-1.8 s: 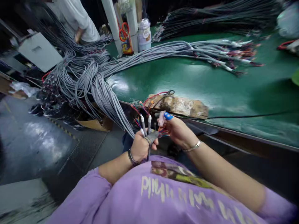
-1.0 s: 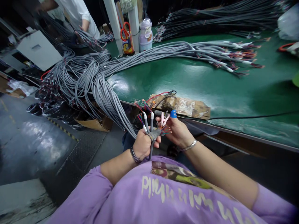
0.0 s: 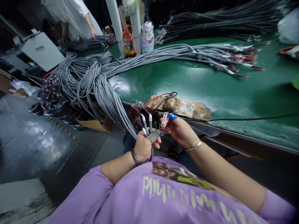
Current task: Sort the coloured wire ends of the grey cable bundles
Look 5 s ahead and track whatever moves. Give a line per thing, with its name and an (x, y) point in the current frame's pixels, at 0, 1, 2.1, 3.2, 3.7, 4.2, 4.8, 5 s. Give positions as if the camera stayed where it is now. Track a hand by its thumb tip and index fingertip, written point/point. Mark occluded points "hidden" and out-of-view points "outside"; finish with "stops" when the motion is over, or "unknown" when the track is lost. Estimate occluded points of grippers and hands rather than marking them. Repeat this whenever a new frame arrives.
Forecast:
left hand: (159, 130)/(157, 135) (161, 129)/(158, 135) (161, 134)/(159, 141) (164, 130)/(161, 135) (165, 130)/(162, 136) (164, 131)/(160, 136) (163, 136)/(158, 139) (164, 138)/(159, 141)

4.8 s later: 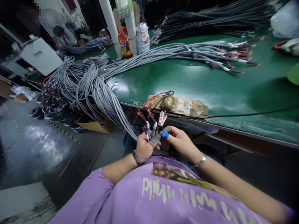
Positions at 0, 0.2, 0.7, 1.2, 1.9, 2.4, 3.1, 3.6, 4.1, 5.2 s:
left hand: (162, 135)/(157, 138) (163, 137)/(158, 140) (161, 138)/(157, 141) (159, 136)/(155, 140) (158, 137)/(155, 140) (156, 133)/(154, 136) (164, 131)/(161, 134) (163, 130)/(160, 133) (163, 131)/(160, 134) (161, 130)/(158, 134)
right hand: (160, 134)/(164, 136) (160, 133)/(163, 136) (163, 129)/(165, 136) (158, 135)/(161, 137) (157, 135)/(161, 137) (159, 134)/(162, 136) (166, 113)/(163, 123) unknown

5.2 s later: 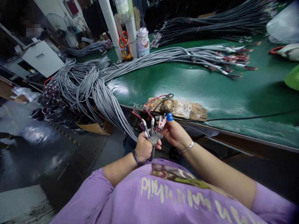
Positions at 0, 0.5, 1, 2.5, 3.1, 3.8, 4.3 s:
right hand: (169, 113)/(159, 122) (166, 114)/(159, 121) (168, 113)/(157, 121) (164, 115)/(159, 121) (166, 114)/(160, 120) (168, 113)/(161, 120) (160, 136)/(160, 136)

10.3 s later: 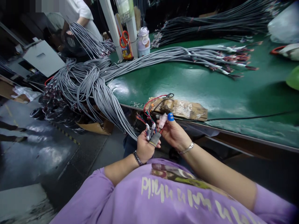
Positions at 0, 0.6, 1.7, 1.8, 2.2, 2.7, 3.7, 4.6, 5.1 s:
bunch of grey cables with coloured wire ends: (151, 133) (148, 133) (151, 135) (151, 135) (158, 141) (153, 140) (155, 141) (148, 137) (146, 137)
left hand: (161, 133)/(157, 137) (159, 130)/(154, 135) (159, 136)/(159, 138) (159, 136)/(162, 138) (168, 151)/(170, 150) (156, 139)/(159, 134) (166, 146)/(160, 149) (157, 137)/(155, 142) (156, 136)/(153, 140)
right hand: (169, 112)/(162, 118) (168, 117)/(163, 124) (171, 122)/(166, 128) (167, 129)/(165, 132) (164, 141)/(162, 143) (162, 148)/(158, 151) (158, 140)/(158, 139) (160, 138)/(161, 141) (160, 141)/(163, 146)

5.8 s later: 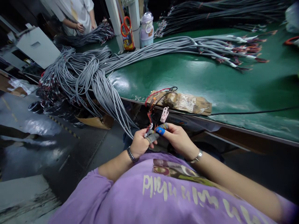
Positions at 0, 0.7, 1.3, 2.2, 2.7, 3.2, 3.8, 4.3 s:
bunch of grey cables with coloured wire ends: (149, 132) (149, 125) (151, 125) (151, 126) (151, 126) (150, 126) (151, 128) (149, 128)
left hand: (159, 134)/(155, 137) (160, 128)/(156, 133) (163, 128)/(158, 133) (163, 128)/(158, 135) (163, 129)/(158, 135) (162, 128)/(158, 134) (163, 129)/(159, 136) (160, 129)/(157, 135)
right hand: (156, 129)/(158, 132) (167, 109)/(164, 118) (171, 106)/(161, 114) (169, 106)/(160, 115) (172, 105)/(162, 114) (170, 106)/(160, 113) (173, 105)/(163, 114) (169, 107)/(163, 114)

